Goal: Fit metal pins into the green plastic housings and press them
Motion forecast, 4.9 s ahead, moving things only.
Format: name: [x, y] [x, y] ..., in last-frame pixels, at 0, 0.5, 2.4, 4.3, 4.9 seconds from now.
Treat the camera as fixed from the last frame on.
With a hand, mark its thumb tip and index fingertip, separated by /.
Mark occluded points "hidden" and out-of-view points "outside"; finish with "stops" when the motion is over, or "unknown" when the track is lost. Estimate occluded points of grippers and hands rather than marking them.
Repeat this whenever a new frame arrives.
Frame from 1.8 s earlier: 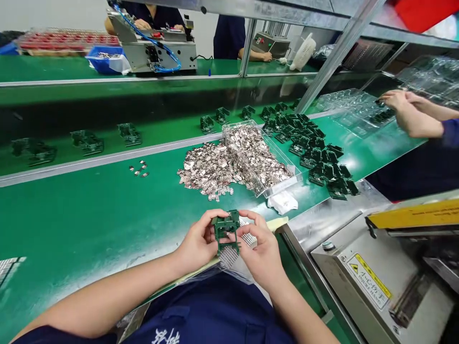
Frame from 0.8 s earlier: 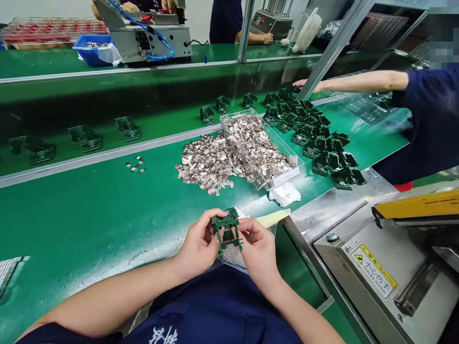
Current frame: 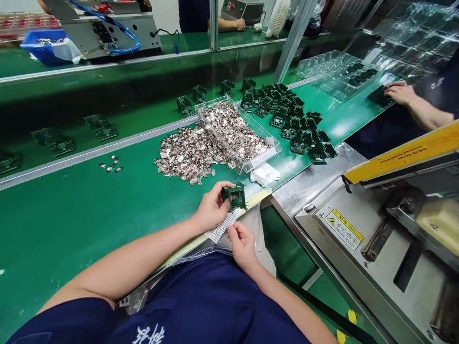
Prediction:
green plastic housing: [234, 197] [230, 194] outside hidden hidden
green plastic housing: hidden hidden outside [168, 99] [177, 100]
green plastic housing: [100, 127] [100, 127] [100, 127] [100, 127] [115, 114]
left hand: [233, 201]/[234, 187] [231, 196]/[230, 185] outside [181, 108]/[165, 99] [134, 121]/[123, 108]
right hand: [228, 225]/[227, 236] [231, 236]/[233, 244] outside [233, 170]/[230, 164] [235, 181]/[237, 174]

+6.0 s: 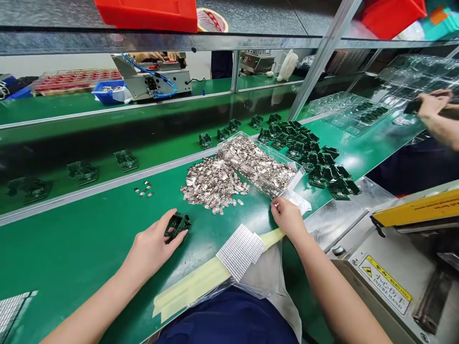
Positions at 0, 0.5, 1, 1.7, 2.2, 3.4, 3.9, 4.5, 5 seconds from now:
green plastic housing: [176, 226] [181, 234] [210, 221] [251, 232] [254, 236] [254, 245] [253, 242] [259, 234] [254, 239]
left hand: [185, 232]/[178, 212] [179, 246]/[175, 213] [219, 235]/[206, 221] [254, 246]/[248, 221] [255, 247]/[251, 224] [258, 247]/[251, 231] [259, 246]/[251, 231] [263, 242]/[256, 224] [254, 243]/[252, 226]
right hand: [273, 205]/[271, 204] [280, 204]/[279, 202] [279, 218]/[279, 218] [265, 242]/[260, 244] [262, 242]/[260, 243] [264, 264]/[260, 268] [254, 264]/[247, 268] [251, 266]/[252, 281] [267, 268]/[263, 272]

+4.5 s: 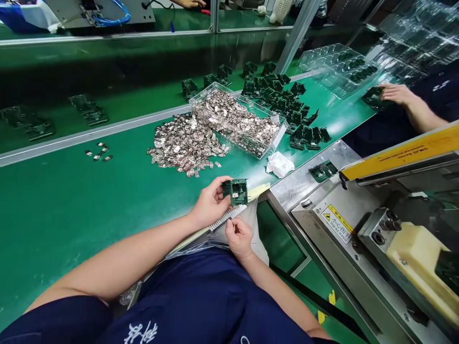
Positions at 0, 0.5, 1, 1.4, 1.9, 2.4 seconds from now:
green plastic housing: [449, 269] [449, 269] [449, 269] [449, 269] [449, 269] outside
green plastic housing: [235, 192] [230, 196] [231, 200] [237, 204] [263, 215] outside
left hand: [239, 198]/[233, 182] [229, 199]/[228, 184] [227, 205]/[228, 188] [229, 209]/[231, 191] [256, 217]/[259, 200] outside
right hand: [228, 221]/[229, 233] [241, 220]/[238, 225] [235, 203]/[230, 205] [236, 204]/[237, 212] [262, 231]/[279, 194] unknown

